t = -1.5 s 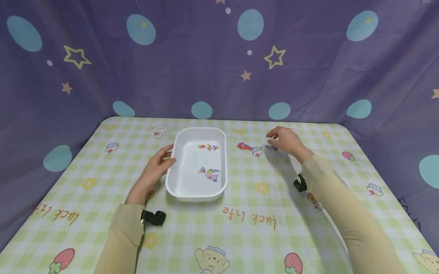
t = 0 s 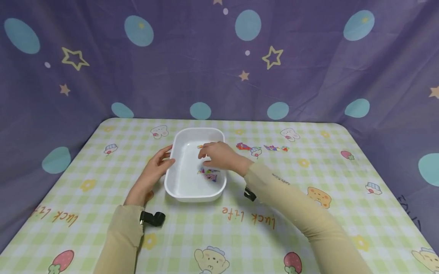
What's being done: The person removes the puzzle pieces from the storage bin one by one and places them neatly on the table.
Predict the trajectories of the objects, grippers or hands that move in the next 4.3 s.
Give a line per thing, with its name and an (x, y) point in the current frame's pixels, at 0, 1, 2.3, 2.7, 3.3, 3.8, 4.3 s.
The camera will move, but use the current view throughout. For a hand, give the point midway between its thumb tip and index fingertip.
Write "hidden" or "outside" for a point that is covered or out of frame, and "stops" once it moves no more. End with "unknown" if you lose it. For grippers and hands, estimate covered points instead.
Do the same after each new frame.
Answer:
small pink and blue puzzle piece: (201, 172) hidden (202, 172) (204, 168) (206, 161) (222, 152) (240, 149)
right hand: (196, 161) (197, 172) (198, 175) (198, 175) (197, 164) (216, 152) (232, 149)

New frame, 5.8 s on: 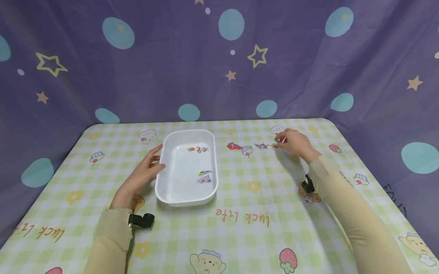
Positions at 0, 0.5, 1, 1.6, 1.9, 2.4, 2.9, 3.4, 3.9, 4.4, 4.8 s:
pink triangular puzzle piece: (204, 180) (204, 180) (204, 180) (204, 180) (204, 180) (204, 180) (204, 180) (204, 180) (201, 179) (199, 178) (198, 172)
right hand: (272, 142) (277, 144) (277, 145) (277, 143) (267, 141) (227, 146) (197, 164) (194, 179) (198, 181) (197, 181) (193, 174)

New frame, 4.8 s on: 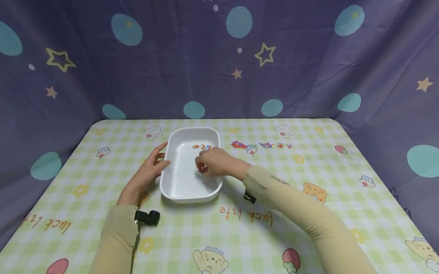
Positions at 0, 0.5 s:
pink triangular puzzle piece: (204, 169) (210, 152)
right hand: (198, 171) (205, 154)

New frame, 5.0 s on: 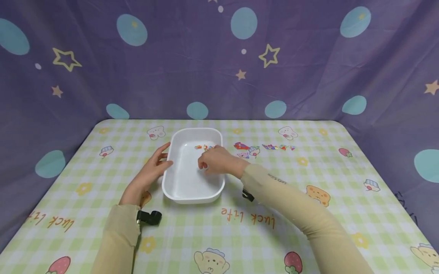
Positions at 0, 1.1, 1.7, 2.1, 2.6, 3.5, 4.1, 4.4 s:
narrow green and purple puzzle piece: hidden hidden (203, 171) (202, 166) (214, 155) (251, 152) (258, 157) (257, 156)
right hand: (199, 171) (203, 175) (198, 173) (195, 168) (206, 154) (243, 152) (251, 156) (250, 156)

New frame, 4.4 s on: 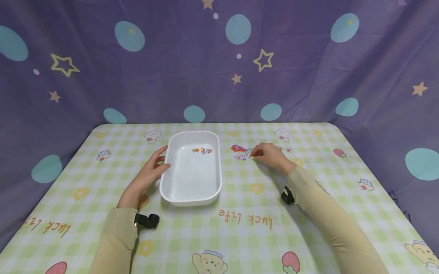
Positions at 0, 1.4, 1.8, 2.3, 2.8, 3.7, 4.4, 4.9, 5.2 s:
small orange puzzle piece: (195, 150) (195, 150) (195, 150) (195, 150) (195, 150) (196, 153) (196, 153) (200, 147) (206, 144)
right hand: (247, 157) (228, 146) (211, 143) (194, 149) (188, 152) (193, 155) (194, 156) (194, 150) (198, 147)

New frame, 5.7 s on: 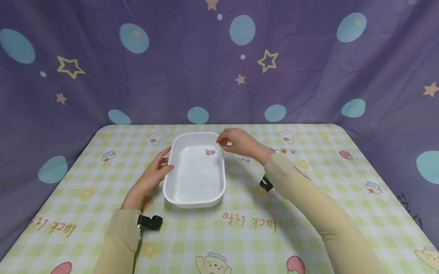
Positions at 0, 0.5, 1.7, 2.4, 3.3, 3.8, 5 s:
small orange puzzle piece: (222, 143) (240, 144) (265, 151) (271, 156) hidden hidden (271, 159)
right hand: (215, 145) (231, 147) (257, 152) (264, 158) (255, 151) (233, 147) (200, 150)

